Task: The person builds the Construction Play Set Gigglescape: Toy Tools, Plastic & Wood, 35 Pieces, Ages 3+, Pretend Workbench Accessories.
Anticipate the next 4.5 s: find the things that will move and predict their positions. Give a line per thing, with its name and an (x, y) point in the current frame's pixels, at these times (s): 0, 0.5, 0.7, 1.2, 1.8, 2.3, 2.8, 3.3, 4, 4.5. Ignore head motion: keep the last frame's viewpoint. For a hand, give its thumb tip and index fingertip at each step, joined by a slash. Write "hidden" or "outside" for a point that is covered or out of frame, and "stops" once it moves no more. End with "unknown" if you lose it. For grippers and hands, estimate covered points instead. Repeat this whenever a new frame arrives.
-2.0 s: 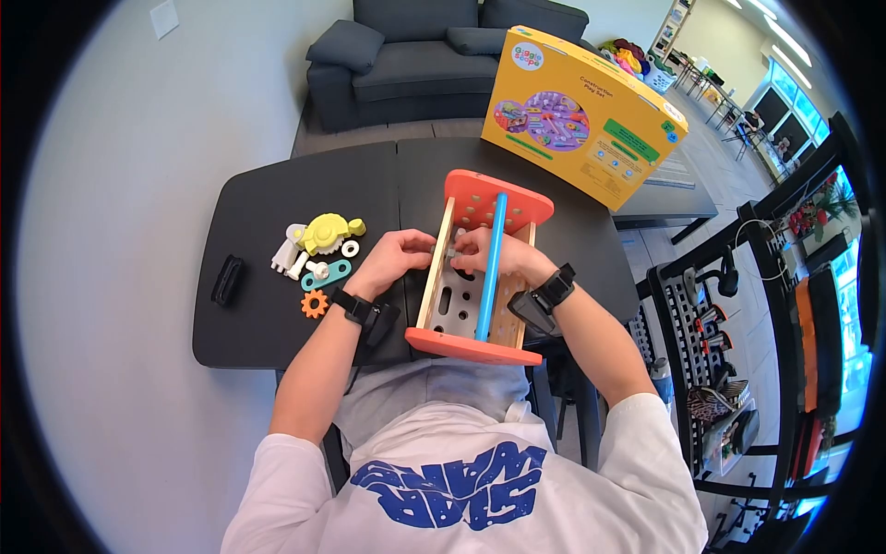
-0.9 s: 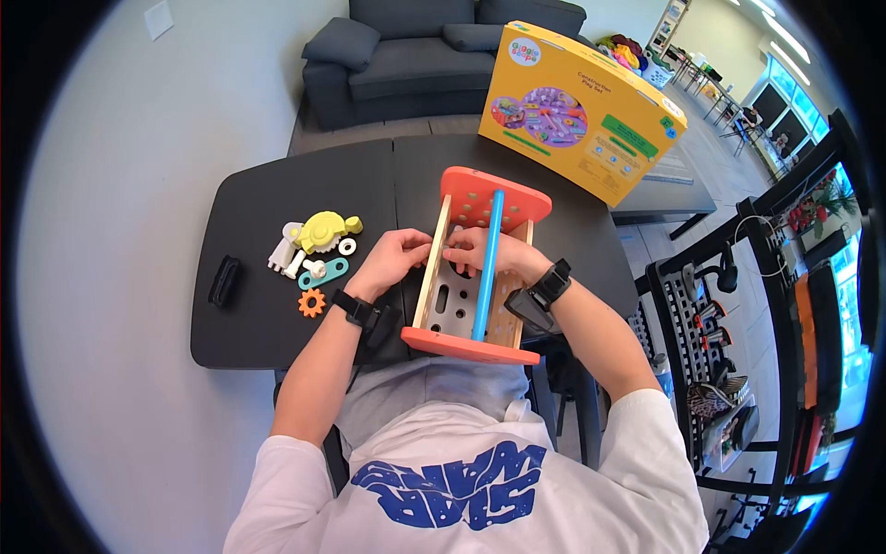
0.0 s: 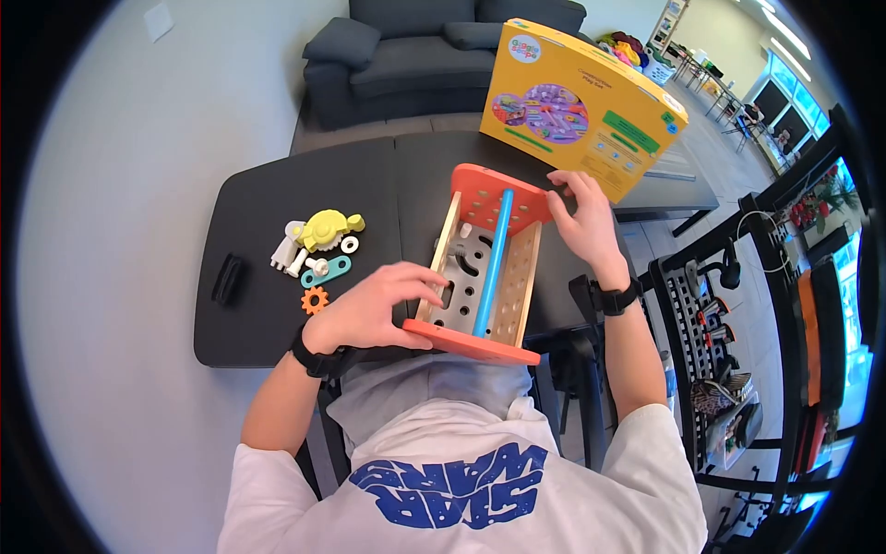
wooden toy toolbox workbench with red ends: (482, 269) (468, 249) (461, 244) (459, 240) (453, 235) (458, 217) stops
white toy bolt: (298, 262) (298, 262) (298, 262) (298, 262) (298, 262) (298, 262) (298, 262) (298, 262) (305, 267) (290, 278)
grey toy bolt: (454, 248) (467, 225) (470, 221) (469, 219) (468, 206) (491, 188) (486, 243) stops
left hand: (421, 357)/(443, 307) (378, 258)/(368, 228) (371, 234)/(376, 241) (370, 223)/(390, 241) (356, 216)/(375, 207) (351, 208)/(363, 181) (365, 223)/(376, 212) (305, 275)/(295, 261) (299, 273)/(294, 263) (293, 280)/(285, 273)
right hand: (553, 190)/(551, 178) (556, 196)/(545, 200) (552, 202)/(528, 218) (547, 195)/(517, 211) (548, 202)/(520, 206) (558, 203)/(535, 191) (530, 257)/(532, 223) (531, 241)/(535, 227) (326, 326)/(336, 294) (326, 312)/(334, 291)

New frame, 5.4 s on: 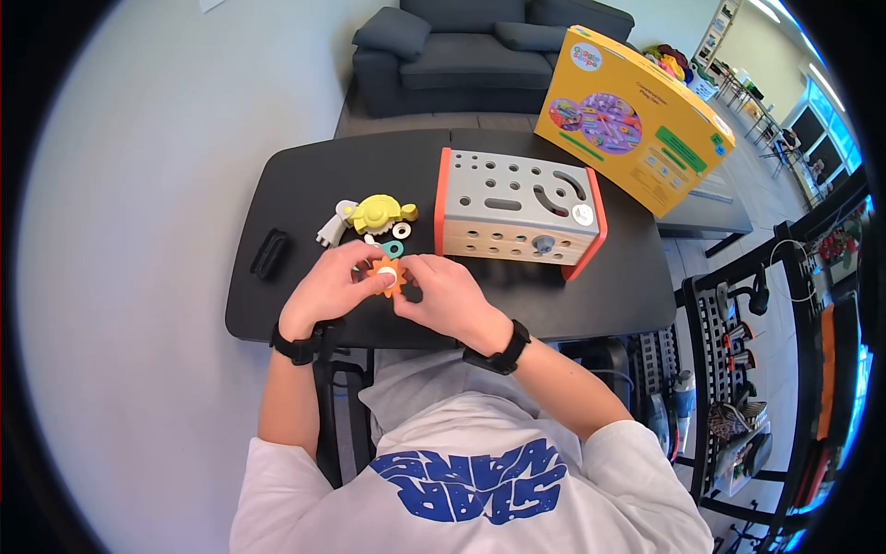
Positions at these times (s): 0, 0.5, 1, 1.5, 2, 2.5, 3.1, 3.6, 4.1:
wooden toy toolbox workbench with red ends: (516, 209) (516, 209) (523, 211) (521, 208) (521, 210) (519, 212) (515, 224) stops
yellow toy circular saw: (371, 216) (371, 216) (371, 216) (371, 216) (371, 216) (376, 215) (362, 166) (419, 142) (464, 165)
orange gear: (389, 277) (483, 266) (504, 262) (512, 246) (512, 244) (507, 239) (515, 258) stops
white toy bolt: (386, 276) (482, 260) (500, 255) (504, 251) (506, 250) (504, 251) (511, 269) stops
left hand: (386, 273)/(380, 254) (478, 275)/(474, 254) (504, 272)/(512, 210) (503, 259)/(522, 208) (441, 207)/(440, 189) (342, 224)/(350, 196) (344, 189)/(342, 156) (416, 152)/(408, 111) (468, 167)/(461, 123)
right hand: (397, 292)/(403, 268) (477, 281)/(486, 254) (500, 271)/(507, 250) (511, 260)/(516, 230) (524, 243)/(530, 212) (519, 242)/(519, 210) (522, 261)/(522, 228) unknown

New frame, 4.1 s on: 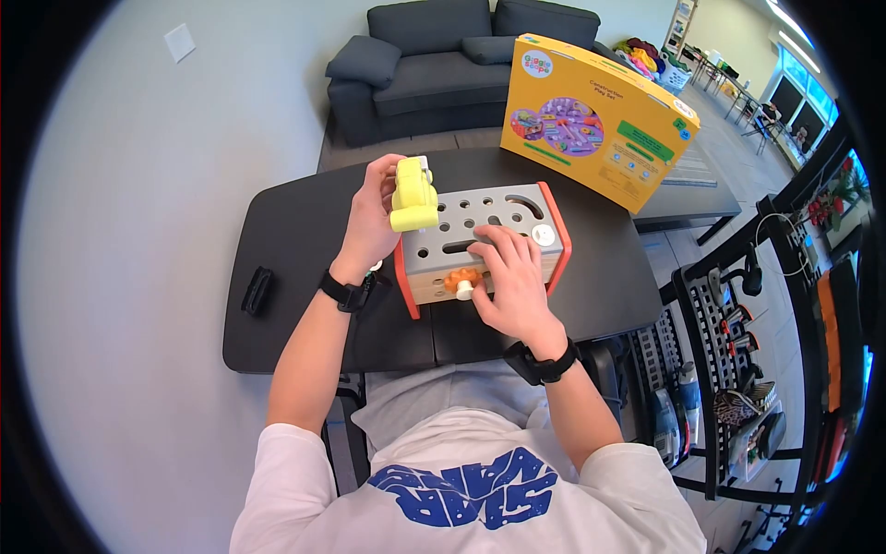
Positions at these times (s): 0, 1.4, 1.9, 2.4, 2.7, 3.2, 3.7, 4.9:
yellow toy circular saw: (413, 193) (451, 196) (451, 196) (451, 196) (449, 195) (426, 164) (401, 153) (411, 186)
orange gear: (462, 281) hidden (490, 273) (490, 272) (487, 275) (483, 262) (469, 221) (457, 223)
white toy bolt: (465, 291) hidden (498, 280) (496, 281) (498, 281) (494, 266) (473, 215) (458, 213)
white toy bolt: hidden (340, 276) (355, 254) (394, 241) (402, 239) (402, 235) (402, 244) (407, 272)
left hand: (418, 193)/(406, 153) (353, 279)/(346, 256) (356, 257)/(348, 248) (402, 242)/(400, 230) (397, 238)/(397, 226) (396, 237)/(396, 226) (396, 244)/(396, 234) (379, 259)/(383, 247)

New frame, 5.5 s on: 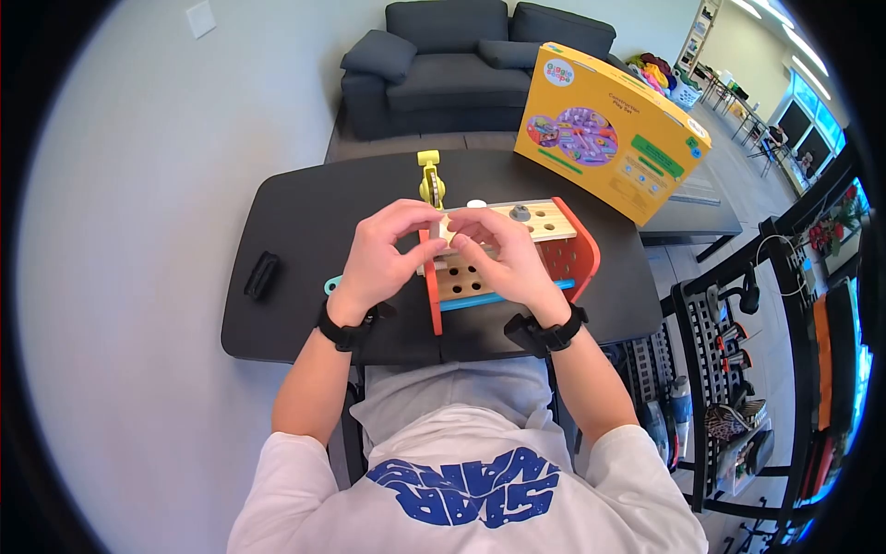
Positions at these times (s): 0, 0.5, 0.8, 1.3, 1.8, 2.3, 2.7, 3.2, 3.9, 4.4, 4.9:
white toy nut: (446, 230) (463, 241) (465, 249) (473, 274) (461, 268) (450, 264) (446, 264) stops
left hand: (441, 240)/(442, 213) (463, 249)/(464, 228) (464, 256)/(464, 234) (417, 229)/(414, 218) (417, 264)/(415, 257) (418, 254)/(418, 262) (417, 252)/(418, 260) (418, 265)/(415, 258) stops
right hand: (455, 238)/(450, 216) (470, 240)/(460, 226) (468, 245)/(459, 230) (479, 277)/(474, 260) (467, 272)/(464, 264) (456, 261)/(450, 254) (455, 264)/(449, 256) (452, 264)/(446, 254) stops

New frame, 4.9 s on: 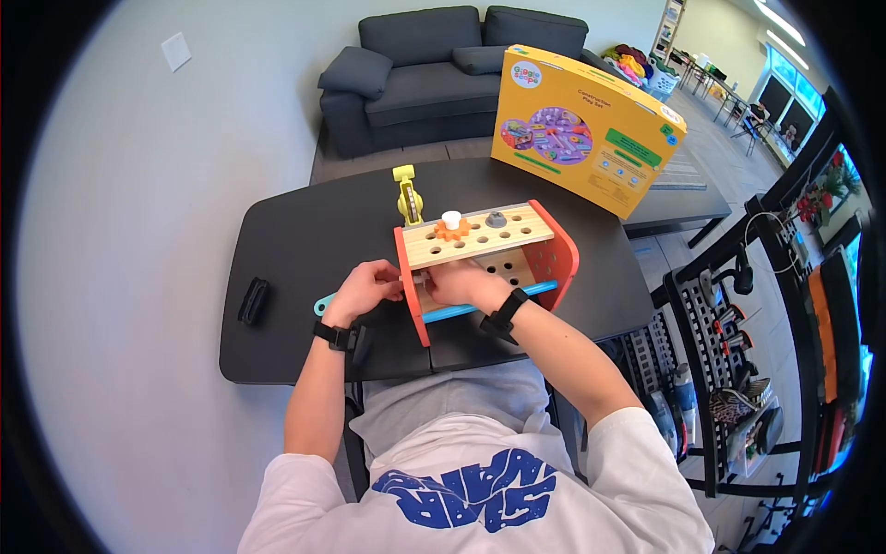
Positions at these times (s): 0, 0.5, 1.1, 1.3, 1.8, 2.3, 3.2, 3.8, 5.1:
left hand: (401, 280)/(401, 275) (398, 279)/(397, 274) (400, 276)/(401, 272) (400, 277)/(399, 272) (402, 277)/(404, 274) (400, 280)/(397, 274) (399, 281)/(399, 273) (401, 276)/(405, 273) (391, 246)/(397, 248)
right hand: (431, 278)/(429, 270) (432, 278)/(425, 264) (429, 276)/(424, 263) (428, 277)/(426, 267) (429, 275)/(422, 263) (425, 277)/(421, 266) (425, 276)/(417, 264) (425, 278)/(419, 267) (552, 208)/(538, 202)

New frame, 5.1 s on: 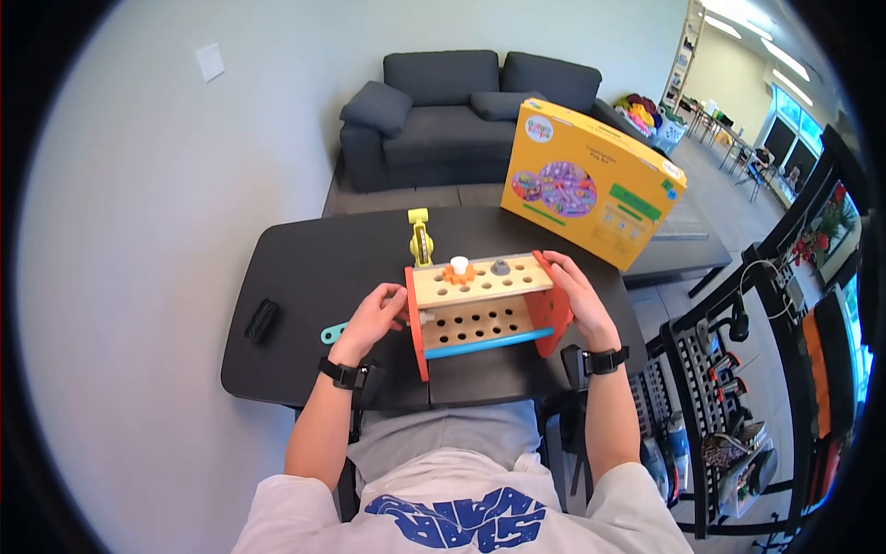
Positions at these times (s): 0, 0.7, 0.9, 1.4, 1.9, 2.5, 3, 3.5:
wooden toy toolbox workbench with red ends: (485, 307) (482, 291) (478, 285) (473, 294) stops
yellow toy circular saw: (421, 238) (420, 199) (419, 206) (416, 246) stops
orange gear: (460, 274) (461, 275) (462, 298) (457, 325) stops
white toy bolt: (460, 263) (464, 270) (465, 303) (458, 335) stops
white toy bolt: (419, 319) (402, 280) (397, 268) (394, 275) stops
teal three-hole strip: (334, 332) (334, 332) (334, 332) (334, 332) (345, 330) (368, 333) (401, 294) (421, 297)
grey toy bolt: (500, 266) (508, 271) (508, 290) (500, 322) stops
left hand: (401, 285)/(407, 287) (411, 295)/(402, 269) (415, 317)/(402, 279) (406, 337)/(397, 307) (335, 352)/(329, 322) (361, 350)/(349, 331) (388, 307)/(392, 281) (340, 292)/(334, 272)
right hand: (554, 260)/(541, 253) (556, 271)/(555, 245) (547, 292)/(554, 250) (539, 321)/(547, 268) (537, 320)/(542, 272) (537, 320)/(541, 276) (537, 312)/(541, 278) (542, 311)/(543, 282)

